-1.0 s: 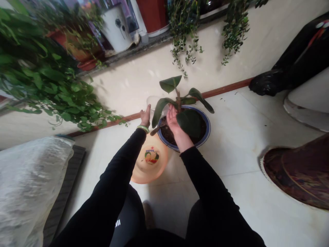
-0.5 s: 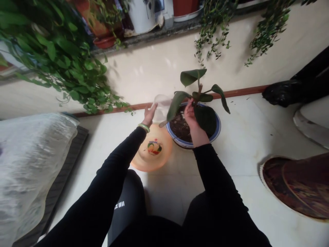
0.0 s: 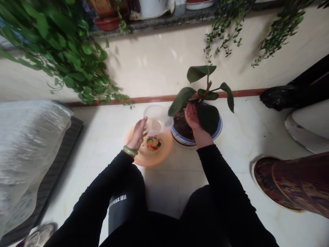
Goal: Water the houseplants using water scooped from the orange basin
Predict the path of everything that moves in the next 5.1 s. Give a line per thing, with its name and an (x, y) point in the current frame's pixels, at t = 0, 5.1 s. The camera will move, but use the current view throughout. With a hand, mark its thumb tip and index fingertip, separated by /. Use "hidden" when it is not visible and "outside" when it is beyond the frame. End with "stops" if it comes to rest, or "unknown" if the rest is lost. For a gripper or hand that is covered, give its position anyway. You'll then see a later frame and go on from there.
left hand: (147, 115)/(146, 120) (226, 130)/(227, 120)

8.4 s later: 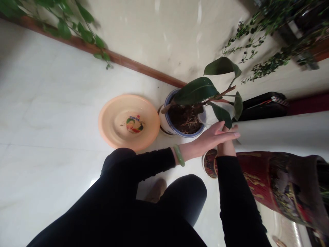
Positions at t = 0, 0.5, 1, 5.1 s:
clear plastic bowl: hidden (215, 136) (177, 152) (204, 190)
left hand: (248, 134)/(233, 120) (236, 136)/(219, 123) (186, 114)/(184, 109) (209, 188)/(207, 181)

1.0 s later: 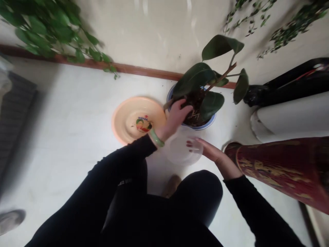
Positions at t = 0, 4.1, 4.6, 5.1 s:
clear plastic bowl: (183, 145) (225, 188) (239, 208) hidden
left hand: (184, 104)/(182, 100) (230, 185)/(228, 177) unknown
right hand: (191, 137)/(188, 137) (230, 190)/(230, 192) (248, 212)/(240, 206) unknown

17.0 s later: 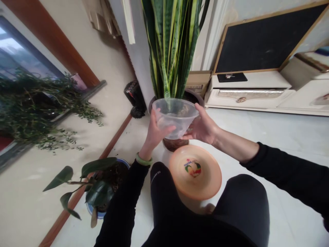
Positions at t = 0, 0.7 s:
clear plastic bowl: (175, 117) (144, 107)
left hand: (175, 127)/(156, 105) (141, 108)/(135, 94)
right hand: (192, 103)/(178, 117) (145, 113)/(152, 116)

